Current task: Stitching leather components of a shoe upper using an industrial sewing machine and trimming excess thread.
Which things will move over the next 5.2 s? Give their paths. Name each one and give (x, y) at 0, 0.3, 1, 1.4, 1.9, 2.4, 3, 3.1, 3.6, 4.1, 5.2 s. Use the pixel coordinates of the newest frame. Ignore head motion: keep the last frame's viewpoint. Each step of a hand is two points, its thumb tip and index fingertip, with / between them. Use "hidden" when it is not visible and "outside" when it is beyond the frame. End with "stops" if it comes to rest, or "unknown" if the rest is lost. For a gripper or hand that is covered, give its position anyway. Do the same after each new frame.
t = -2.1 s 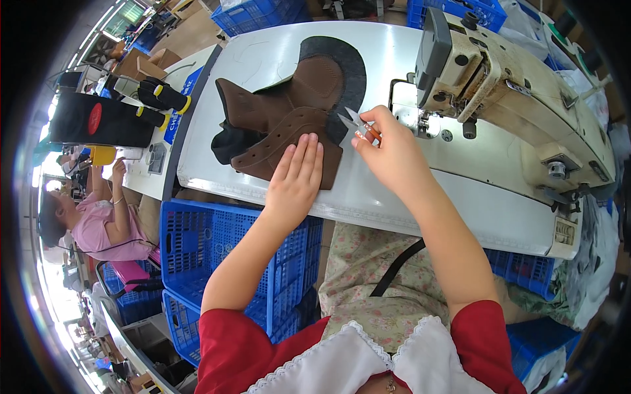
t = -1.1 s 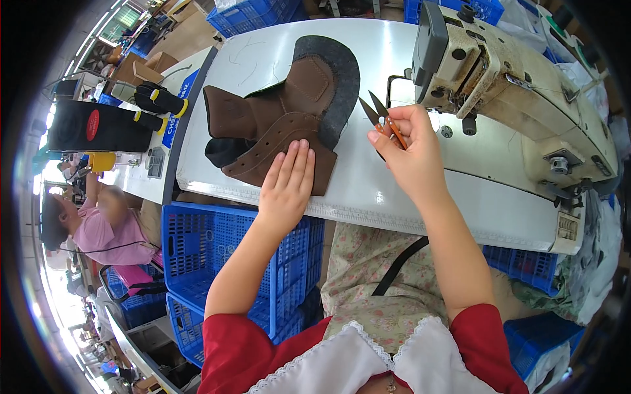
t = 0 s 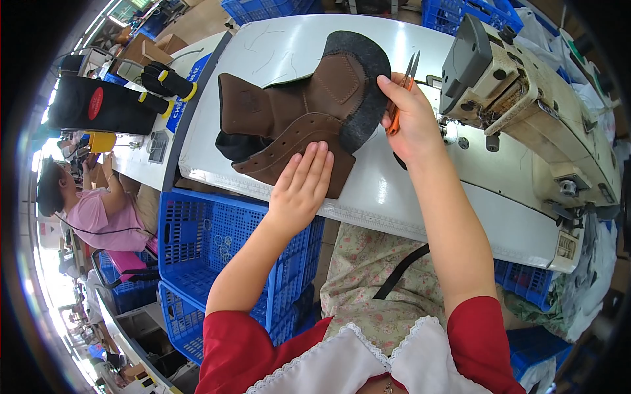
brown leather shoe upper with black toe edge: (299, 110) (299, 110) (300, 110) (299, 110) (290, 110) (281, 107) (274, 95) (272, 95) (275, 98) (270, 111) (332, 176)
orange-handled thread snips: (403, 91) (405, 90) (406, 90) (406, 89) (417, 99) (377, 152) (328, 112) (328, 111) (325, 114) (368, 148) (451, 177)
left hand: (318, 182)/(326, 153) (319, 182)/(326, 153) (320, 181)/(327, 153) (319, 182)/(326, 153) (306, 179)/(315, 153) (289, 185)/(302, 146) (294, 185)/(282, 153) (297, 186)/(281, 154) (302, 189)/(286, 158) (287, 196)/(286, 163) (332, 242)/(343, 223)
right hand: (384, 77)/(383, 78) (383, 76)/(383, 77) (385, 75)/(382, 75) (384, 75)/(381, 75) (390, 95)/(389, 90) (383, 165)/(385, 133) (340, 175)/(347, 137) (341, 177)/(350, 138) (334, 180)/(341, 150) (364, 175)/(375, 152) (433, 157)/(424, 153)

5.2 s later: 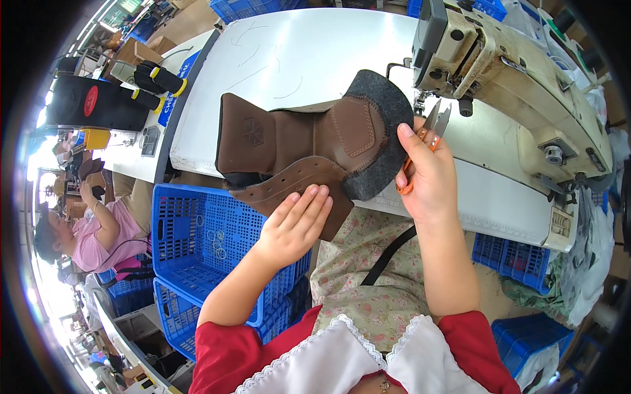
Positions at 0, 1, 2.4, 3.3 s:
orange-handled thread snips: (426, 143) (420, 152) (427, 129) (422, 129)
right hand: (405, 123)/(398, 122) (389, 146)/(397, 139) (396, 120)/(403, 123) (395, 120)/(397, 120)

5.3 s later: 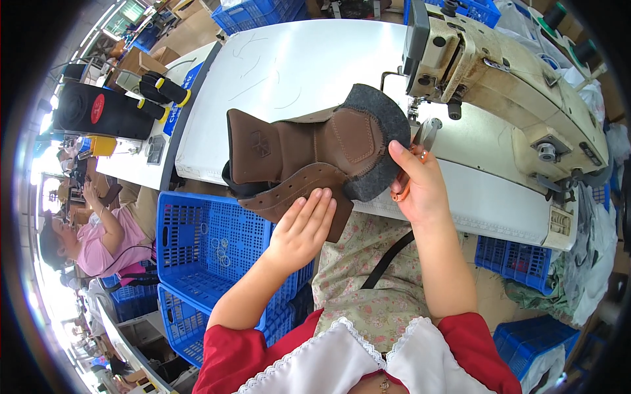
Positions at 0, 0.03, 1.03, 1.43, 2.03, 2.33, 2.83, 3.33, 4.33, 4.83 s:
brown leather shoe upper with black toe edge: (312, 157) (311, 157) (312, 150) (315, 148) (329, 142) (332, 138) (345, 136) (352, 134) (360, 132) (358, 135)
orange-handled thread snips: (417, 154) (417, 154) (413, 149) (419, 150) (401, 176) (384, 151) (384, 151) (392, 148) (404, 152) (404, 161)
left hand: (321, 225)/(329, 202) (321, 225)/(329, 201) (325, 220)/(333, 195) (329, 221)/(337, 192) (347, 215)/(355, 187) (364, 209)/(371, 181) (371, 208)/(371, 196) (388, 204)/(386, 195) (386, 198)/(390, 175) (395, 225)/(409, 196)
right hand: (395, 144)/(391, 142) (396, 143)/(391, 142) (390, 142)/(399, 147) (393, 143)/(400, 137) (407, 171)/(398, 147) (392, 155)/(381, 135) (392, 155)/(386, 133) (403, 152)/(396, 129) (413, 155)/(414, 134) (416, 160)/(412, 139)

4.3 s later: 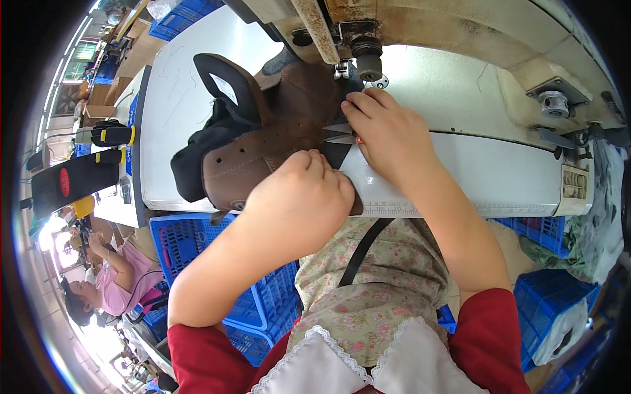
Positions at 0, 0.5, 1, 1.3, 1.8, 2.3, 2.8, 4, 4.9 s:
brown leather shoe upper with black toe edge: (274, 133) (279, 133) (273, 139) (281, 145) (280, 136) (281, 137) (283, 135) (288, 138) (291, 132)
orange-handled thread snips: (345, 135) (349, 145) (338, 150) (338, 149) (343, 142) (348, 135) (351, 129) (353, 127) (353, 123)
left hand: (322, 207)/(323, 176) (314, 262)/(324, 222) (241, 68)/(244, 58) (304, 111)/(290, 101) (313, 99)/(312, 70) (308, 91)/(313, 70) (311, 96)/(304, 65) (315, 94)/(308, 63) unknown
right hand: (359, 134)/(352, 107) (365, 140)/(353, 114) (350, 145)/(343, 118) (355, 148)/(344, 119) (357, 143)/(346, 115) (358, 136)/(349, 107) (359, 129)/(349, 106) (364, 125)/(354, 107) (363, 123)/(354, 97)

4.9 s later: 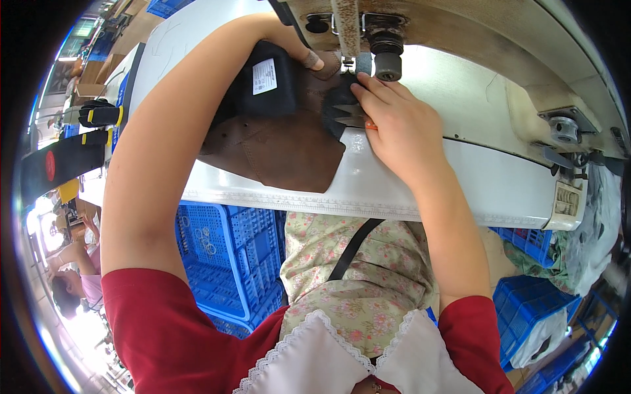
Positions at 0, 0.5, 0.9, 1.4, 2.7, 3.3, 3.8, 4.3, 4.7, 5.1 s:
brown leather shoe upper with black toe edge: (291, 120) (290, 118) (290, 118) (289, 117) (295, 115) (292, 117) (288, 117) (273, 128) (306, 116) (253, 138)
orange-handled thread snips: (357, 117) (352, 118) (353, 118) (353, 117) (614, 184) (614, 183) (485, 169) (272, 86) (395, 157) (310, 167)
right hand: (367, 118)/(362, 90) (363, 123)/(359, 90) (363, 122)/(361, 90) (364, 121)/(362, 90) (614, 169)/(614, 165) (614, 168)/(613, 169) (489, 165)/(491, 141) (258, 73)/outside (356, 126)/(357, 100) (303, 171)/(303, 148)

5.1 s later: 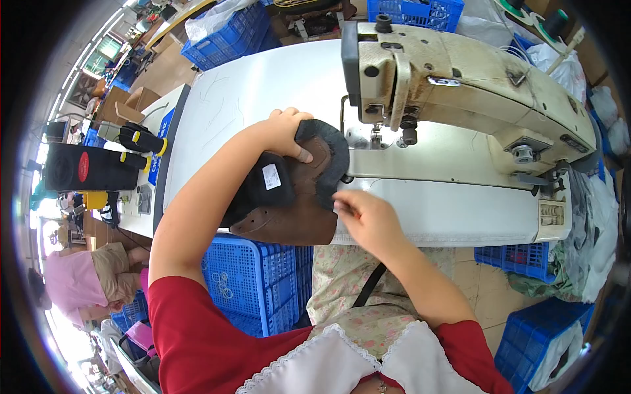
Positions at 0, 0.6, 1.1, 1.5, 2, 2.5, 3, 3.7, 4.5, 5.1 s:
brown leather shoe upper with black toe edge: (294, 187) (299, 193) (299, 193) (299, 193) (298, 192) (297, 193) (285, 190) (273, 233) (276, 249) (276, 252)
orange-handled thread snips: (346, 208) (355, 163) (355, 160) (353, 156) (354, 154) (351, 154) (379, 166) (367, 237) (330, 268) (367, 267)
left hand: (303, 164)/(310, 121) (307, 166)/(313, 122) (309, 166)/(314, 122) (308, 165)/(314, 121) (311, 164)/(314, 120) (311, 165)/(314, 119) (294, 172)/(293, 138) (261, 242)/(260, 235) (260, 257)/(263, 256) (267, 255)/(267, 257)
right hand: (341, 211)/(341, 194) (353, 166)/(362, 162) (354, 164)/(361, 160) (353, 163)/(361, 156) (352, 159)/(360, 155) (350, 158)/(359, 155) (372, 172)/(379, 160) (367, 247)/(361, 237) (353, 277)/(342, 266) (372, 279)/(362, 250)

